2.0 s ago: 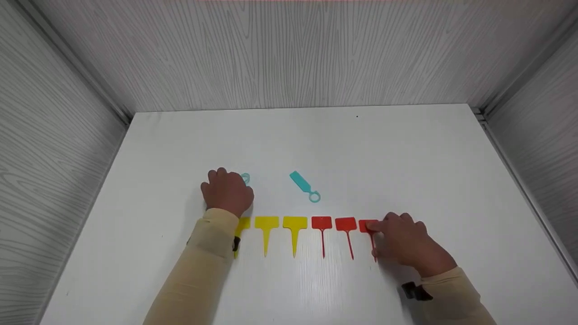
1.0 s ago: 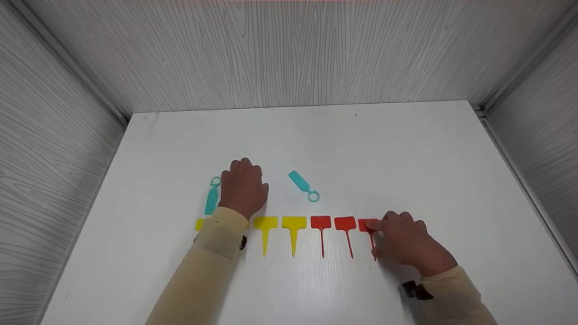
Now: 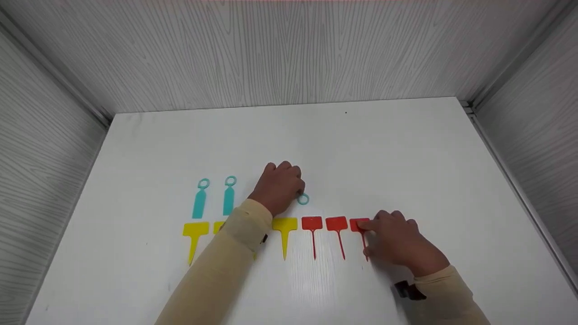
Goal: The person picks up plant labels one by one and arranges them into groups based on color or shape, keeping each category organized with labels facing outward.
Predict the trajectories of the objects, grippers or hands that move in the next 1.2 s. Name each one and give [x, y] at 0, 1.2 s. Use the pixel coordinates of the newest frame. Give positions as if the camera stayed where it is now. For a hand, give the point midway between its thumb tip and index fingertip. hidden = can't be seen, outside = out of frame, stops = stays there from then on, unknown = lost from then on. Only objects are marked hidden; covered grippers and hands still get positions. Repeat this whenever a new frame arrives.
teal ring-top plant label: [298, 193] [282, 182]
left hand: [296, 188] [277, 180]

